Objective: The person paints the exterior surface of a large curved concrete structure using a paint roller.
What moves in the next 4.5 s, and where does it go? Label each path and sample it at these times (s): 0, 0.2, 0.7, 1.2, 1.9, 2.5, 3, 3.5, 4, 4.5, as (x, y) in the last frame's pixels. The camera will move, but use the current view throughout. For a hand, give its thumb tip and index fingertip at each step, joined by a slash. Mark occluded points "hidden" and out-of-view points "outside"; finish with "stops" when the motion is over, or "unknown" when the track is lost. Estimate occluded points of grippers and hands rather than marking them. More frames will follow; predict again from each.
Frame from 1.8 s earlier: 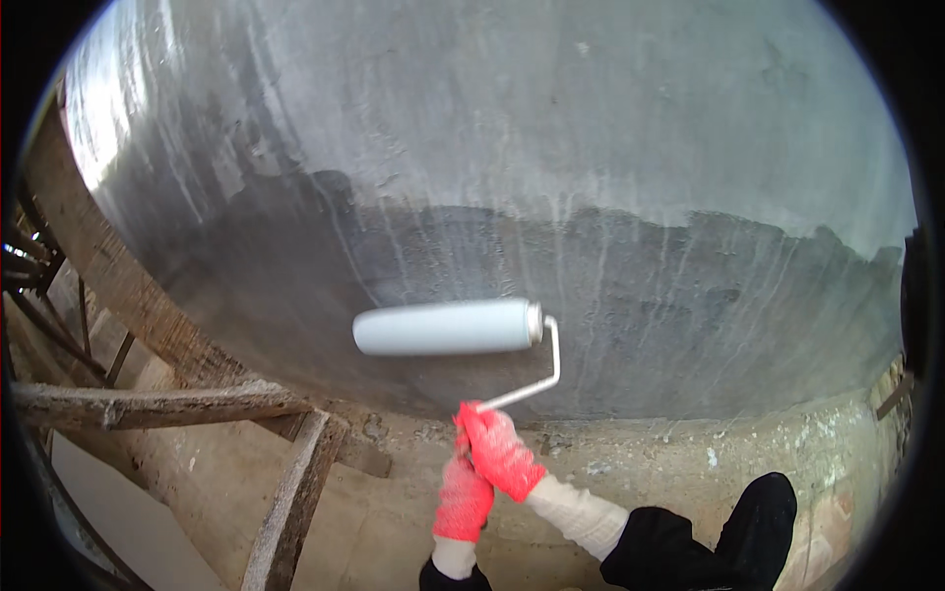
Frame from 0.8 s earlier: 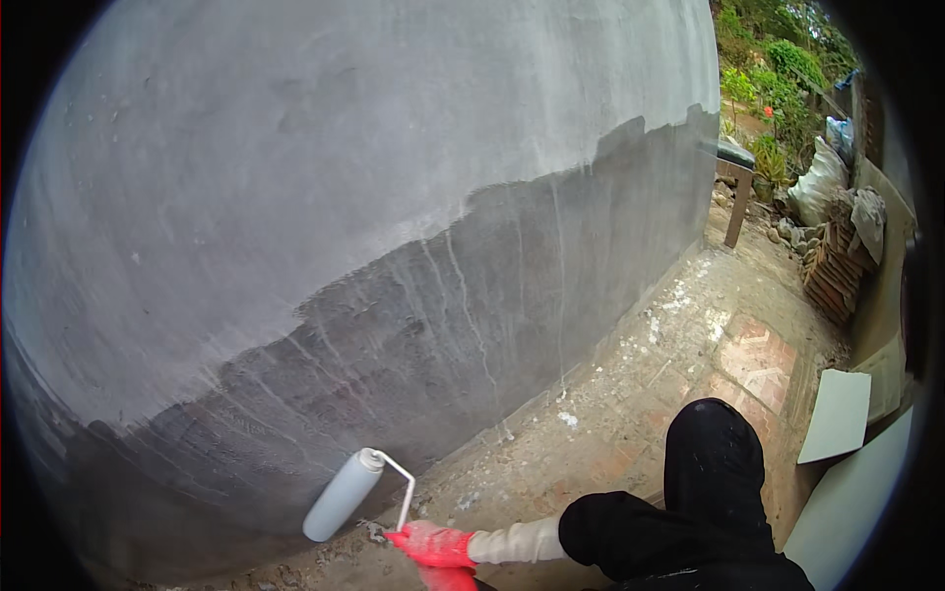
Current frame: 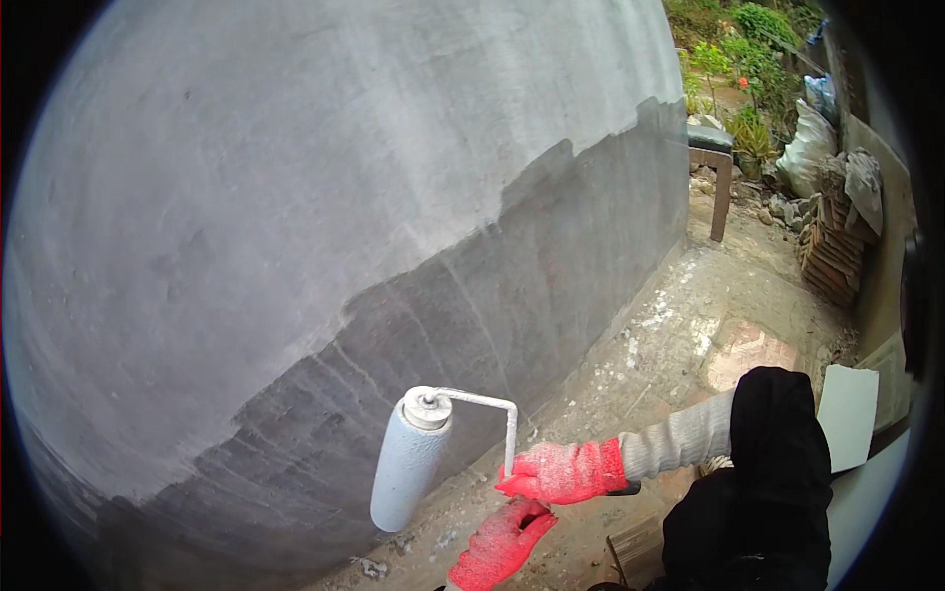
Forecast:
paint roller with pale blue sleeve: (409, 462) (480, 427) (585, 335) (598, 302) (541, 266) (542, 274) (561, 304) (560, 326) (566, 316) (546, 272)
left hand: (542, 524)/(540, 506) (548, 474)/(542, 450) (653, 342)/(654, 343) (663, 312)/(658, 307) (661, 298)/(643, 265) (673, 372)/(662, 343) (679, 376)/(660, 353) (672, 360)/(665, 344) (680, 379)/(656, 351) (682, 368)/(658, 342)
right hand: (500, 492)/(503, 489) (560, 452)/(565, 464) (646, 381)/(634, 375) (683, 387)/(678, 382) (638, 341)/(636, 342) (633, 345)/(639, 353) (638, 369)/(641, 379) (627, 389)/(631, 398) (634, 378)/(636, 383) (628, 343)/(634, 353)

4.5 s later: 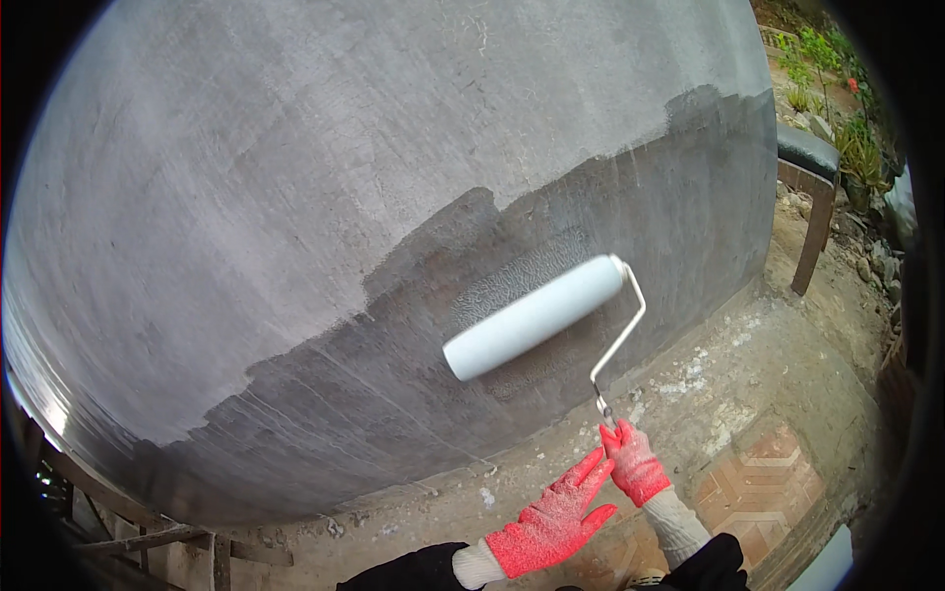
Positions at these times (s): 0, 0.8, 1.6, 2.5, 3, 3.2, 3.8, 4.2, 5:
paint roller with pale blue sleeve: (533, 318) (552, 342) (454, 341) (490, 364) (487, 384) (470, 365) (434, 374) (489, 438) (493, 439)
left hand: (612, 509)/(606, 462) (618, 509)/(614, 464) (539, 472)/(528, 433) (546, 468)/(543, 454) (547, 491)/(546, 481) (527, 476)/(524, 464) (505, 474)/(507, 464) (535, 514)/(539, 509) (551, 518)/(552, 511)
right hand: (601, 430)/(611, 440) (611, 447)/(620, 457) (538, 473)/(547, 470) (552, 473)/(556, 452) (530, 502)/(538, 476) (523, 487)/(527, 464) (514, 493)/(513, 471) (535, 533)/(544, 525) (545, 539)/(556, 533)

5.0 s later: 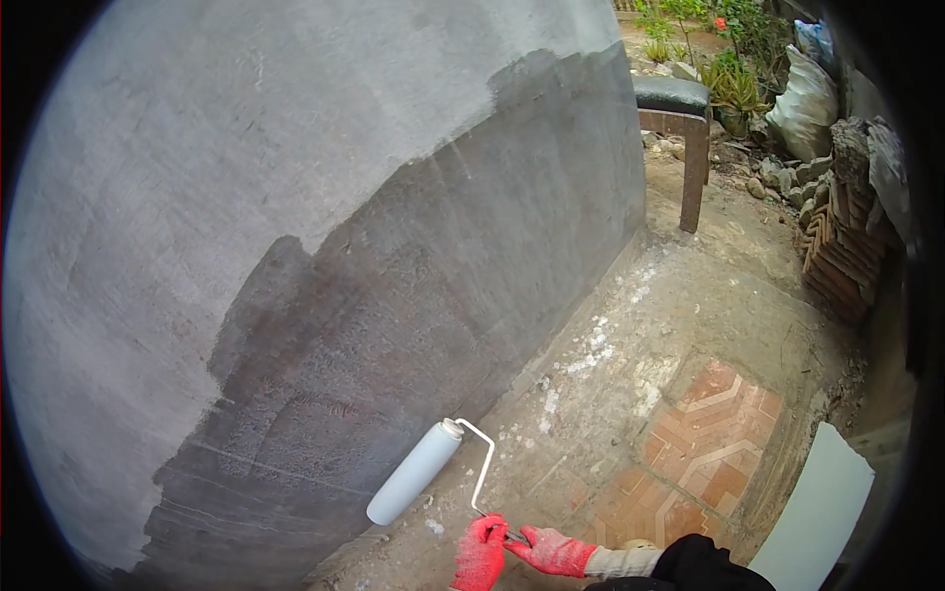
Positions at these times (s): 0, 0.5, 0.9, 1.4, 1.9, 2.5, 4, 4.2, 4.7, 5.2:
paint roller with pale blue sleeve: (413, 473) (459, 431) (511, 382) (596, 320) (640, 265) (657, 247) (603, 80) (608, 98) (642, 198) (639, 225)
left hand: (503, 530)/(502, 523) (566, 507)/(564, 498) (625, 460)/(621, 448) (682, 410)/(679, 399) (732, 355)/(730, 330) (705, 356)/(699, 346) (708, 297)/(701, 293) (711, 297)/(705, 294) (714, 297)/(707, 291) (712, 292)/(704, 284)
right hand: (508, 551)/(517, 540) (550, 535)/(556, 526) (613, 487)/(614, 471) (671, 431)/(673, 426) (742, 358)/(744, 372) (731, 292)/(737, 312) (686, 152)/(688, 165) (690, 175)/(692, 187) (714, 246)/(716, 261) (703, 256)/(709, 270)

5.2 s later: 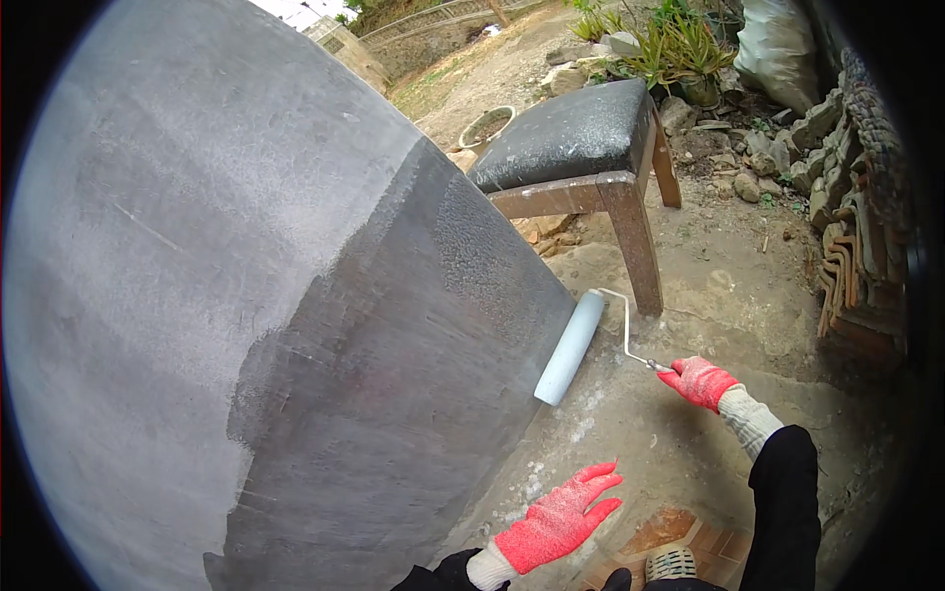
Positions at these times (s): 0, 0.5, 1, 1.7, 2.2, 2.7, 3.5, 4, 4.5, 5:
paint roller with pale blue sleeve: (570, 347) (468, 256) (422, 221) (546, 399) (478, 355) (356, 310) (515, 457) (439, 417) (364, 390) (500, 501)
left hand: (616, 504)/(619, 477) (628, 492)/(630, 462) (626, 491)/(629, 457) (630, 513)/(632, 481) (631, 490)/(632, 454) (616, 497)/(618, 459) (620, 525)/(625, 494) (606, 500)/(607, 467) (568, 527)/(575, 491) (565, 586)/(566, 560)
right hand: (660, 373)/(675, 377) (612, 310)/(631, 314) (597, 305)/(610, 309) (644, 432)/(664, 434) (600, 413)/(621, 413) (543, 385)/(565, 376) (623, 510)/(621, 501) (571, 506)/(570, 491) (547, 512)/(537, 488) (596, 557)/(608, 544)

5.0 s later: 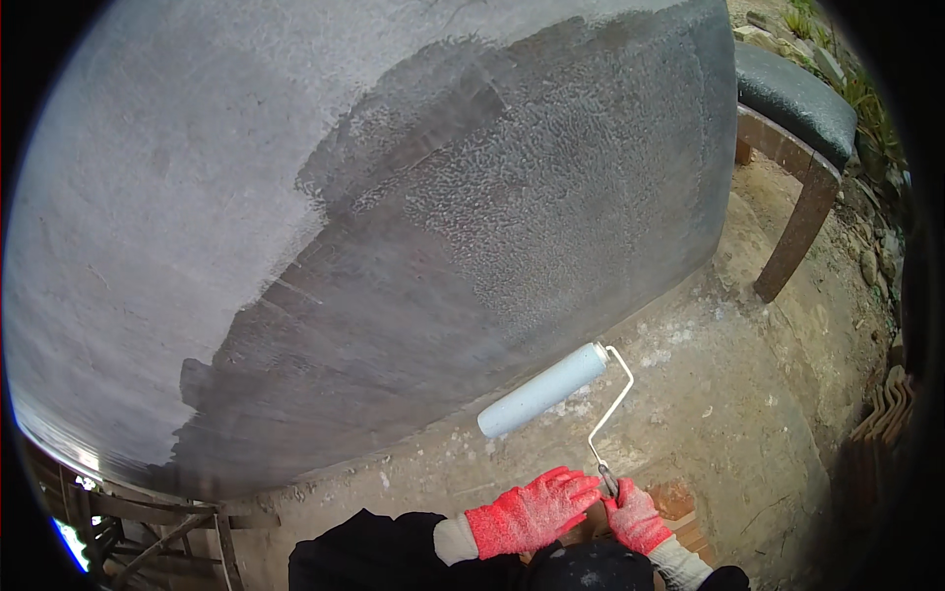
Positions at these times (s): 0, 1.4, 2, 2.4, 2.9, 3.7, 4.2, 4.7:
paint roller with pale blue sleeve: (542, 390) (513, 332) (507, 406) (494, 388) (347, 208) (473, 412) (409, 380) (349, 347)
left hand: (578, 522)/(595, 494) (462, 539)/(459, 507) (468, 528)/(474, 500) (462, 516)/(467, 489) (460, 522)/(464, 497) (442, 538)/(449, 515) (424, 521)/(419, 496) (376, 558)/(355, 553)
right hand: (601, 498)/(616, 490) (567, 506)/(578, 500) (546, 509)/(563, 506) (537, 489)/(552, 488) (469, 433)/(479, 431) (512, 508)/(528, 503) (461, 500)/(474, 492) (419, 501)/(427, 491)

